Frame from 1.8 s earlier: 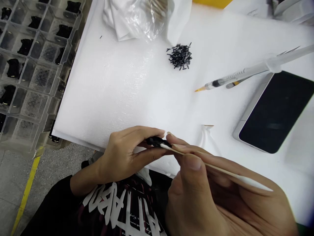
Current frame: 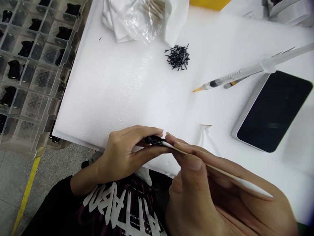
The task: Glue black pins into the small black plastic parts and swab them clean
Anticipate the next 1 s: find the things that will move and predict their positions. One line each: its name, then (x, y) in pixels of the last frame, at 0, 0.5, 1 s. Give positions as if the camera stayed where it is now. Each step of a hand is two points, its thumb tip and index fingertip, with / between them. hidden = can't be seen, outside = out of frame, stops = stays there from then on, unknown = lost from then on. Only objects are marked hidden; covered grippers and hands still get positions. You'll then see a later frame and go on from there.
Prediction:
wooden cotton swab: (218, 170) (219, 170) (301, 111)
right hand: (167, 152)/(183, 144) (172, 153)/(185, 144) (249, 107)/(251, 95)

